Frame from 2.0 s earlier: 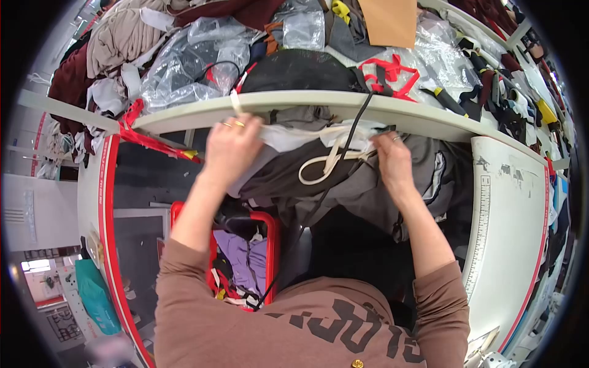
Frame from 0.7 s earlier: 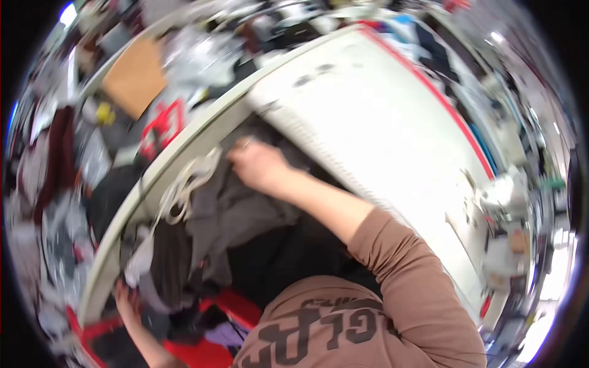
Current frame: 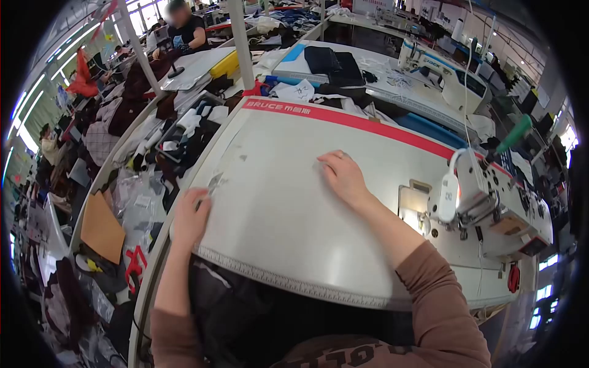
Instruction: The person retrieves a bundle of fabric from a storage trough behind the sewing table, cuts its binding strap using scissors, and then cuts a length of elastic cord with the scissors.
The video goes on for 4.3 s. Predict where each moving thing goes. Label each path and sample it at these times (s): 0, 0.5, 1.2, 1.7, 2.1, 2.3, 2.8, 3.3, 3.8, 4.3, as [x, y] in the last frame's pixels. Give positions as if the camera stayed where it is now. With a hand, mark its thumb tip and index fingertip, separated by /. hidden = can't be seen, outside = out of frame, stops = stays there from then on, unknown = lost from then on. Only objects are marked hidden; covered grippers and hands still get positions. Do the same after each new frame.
large brown and white fabric bundle: [333, 99] [338, 100] [336, 99] [333, 93] [338, 103] [342, 113] stops
left hand: [206, 199]/[202, 190] [231, 154]/[218, 142] unknown
right hand: [327, 167]/[321, 159] [314, 104]/[316, 94] [323, 101]/[326, 97] [332, 84]/[336, 82] [304, 103]/[308, 102] [303, 104]/[307, 104] [324, 98]/[328, 96] [315, 95]/[318, 89] [411, 147]/[408, 146] [448, 168]/[450, 169]

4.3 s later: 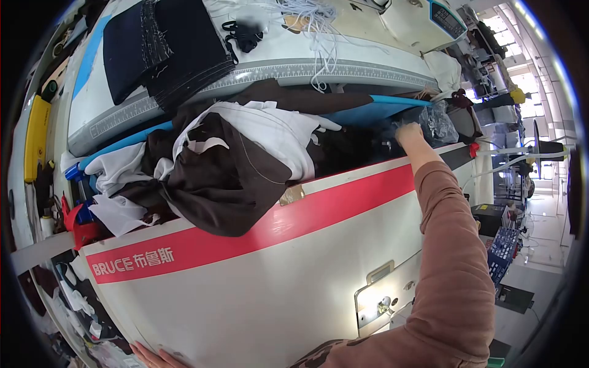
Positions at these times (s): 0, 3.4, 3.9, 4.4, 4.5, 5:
grey fabric bundle tied with red strap: hidden [376, 131] [389, 127] [382, 127] [384, 127] [398, 122]
right hand: [400, 147]/[400, 142] [396, 129]/[392, 119] [421, 118]/[420, 109] [416, 125]/[417, 114] [416, 124]/[415, 116] [406, 96]/[410, 85]

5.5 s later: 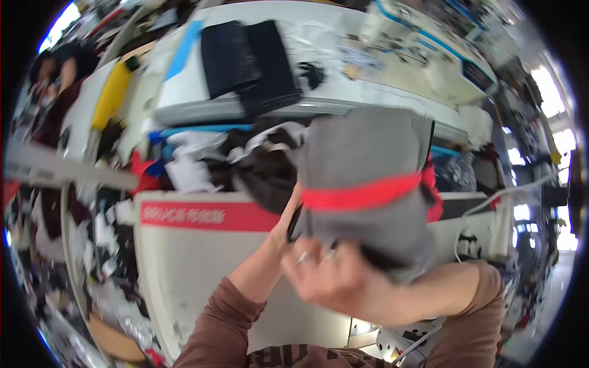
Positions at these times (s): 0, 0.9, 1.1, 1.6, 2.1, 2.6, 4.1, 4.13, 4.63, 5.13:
grey fabric bundle tied with red strap: [366, 189] [145, 360] [153, 354] [152, 356] [144, 350] stops
large brown and white fabric bundle: [253, 166] [253, 166] [253, 166] [253, 166] [266, 165] [277, 160] [309, 160] [308, 158] [331, 153] [316, 193]
left hand: [303, 179]/[340, 181] outside/[140, 363] [142, 362]/[141, 360] [150, 366]/[132, 363] [208, 189]/[213, 178] [234, 173]/[234, 172] [238, 146]/[234, 137] [238, 147]/[235, 138] [380, 181]/[372, 157] [295, 282]/[296, 253]
right hand: [320, 257]/[321, 256] outside outside [200, 314]/[189, 313] [272, 151]/[272, 141] [249, 181]/[234, 158] [357, 189]/[357, 182] [357, 188]/[357, 179] [372, 149]/[365, 143] [357, 177]/[357, 172]

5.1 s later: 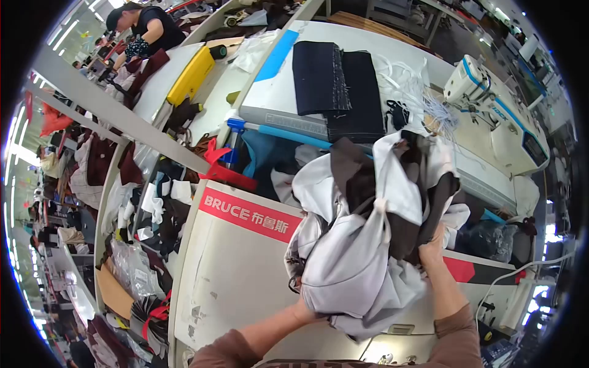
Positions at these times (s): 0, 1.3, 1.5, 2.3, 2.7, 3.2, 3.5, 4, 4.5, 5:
large brown and white fabric bundle: [373, 230] [387, 234] [385, 243] [368, 241] [376, 233] [404, 243] [382, 264] [355, 274] [218, 306] [166, 310]
left hand: [331, 305]/[340, 280] [407, 248]/[403, 236] [391, 282]/[383, 269] [308, 172]/[314, 188] [317, 229]/[317, 219] [396, 281]/[409, 263] [334, 276]/[342, 263] [270, 340]/[260, 317] [221, 357]/[222, 343] [213, 360]/[215, 343]
right hand: [415, 227]/[416, 223] [440, 234]/[448, 206] [443, 252]/[442, 229] [415, 271]/[417, 252] [414, 275]/[418, 255] [457, 250]/[462, 229] [421, 283]/[432, 258] outside outside [170, 361]/[158, 354]

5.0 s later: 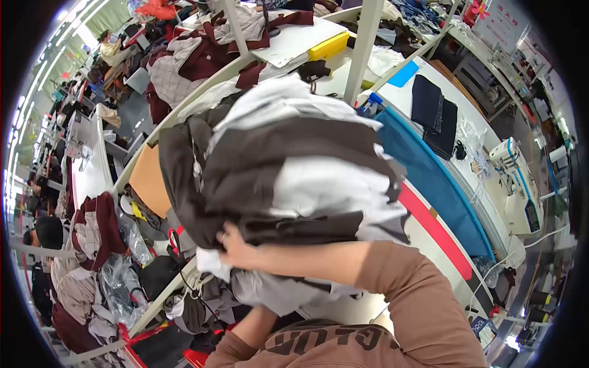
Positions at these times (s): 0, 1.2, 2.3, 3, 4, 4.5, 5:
large brown and white fabric bundle: [290, 189] [263, 201] [268, 193] [245, 185] [252, 184] [253, 181] [246, 183]
left hand: [273, 267]/[278, 253] [215, 225]/[211, 220] [245, 211]/[236, 191] [220, 213]/[213, 203] [248, 192]/[222, 156] [257, 192]/[237, 159] [275, 208]/[264, 190]
right hand: [224, 255]/[215, 242] [301, 179]/[293, 164] [346, 191]/[342, 151] [259, 157]/[252, 144] [268, 202]/[273, 198] [270, 165]/[273, 165] [299, 158]/[306, 168]

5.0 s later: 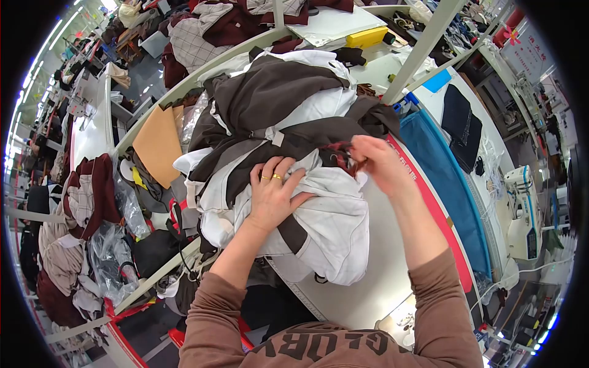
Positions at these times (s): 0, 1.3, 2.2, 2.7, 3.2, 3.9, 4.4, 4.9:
large brown and white fabric bundle: [281, 161] [301, 158] [301, 158] [301, 158] [299, 156] [293, 156] stops
left hand: [309, 194]/[301, 173] [330, 206]/[342, 192] [345, 219]/[361, 199] [355, 228]/[369, 213] [345, 241]/[335, 224] [279, 194]/[265, 191] [324, 138]/[322, 131] [313, 117]/[316, 115]
right hand: [354, 144]/[359, 156] [360, 185]/[355, 180] [387, 198]/[384, 196] [388, 198]/[386, 194] [356, 164]/[361, 159] [411, 102]/[404, 94] [334, 132]/[338, 131] [336, 108]/[337, 111]

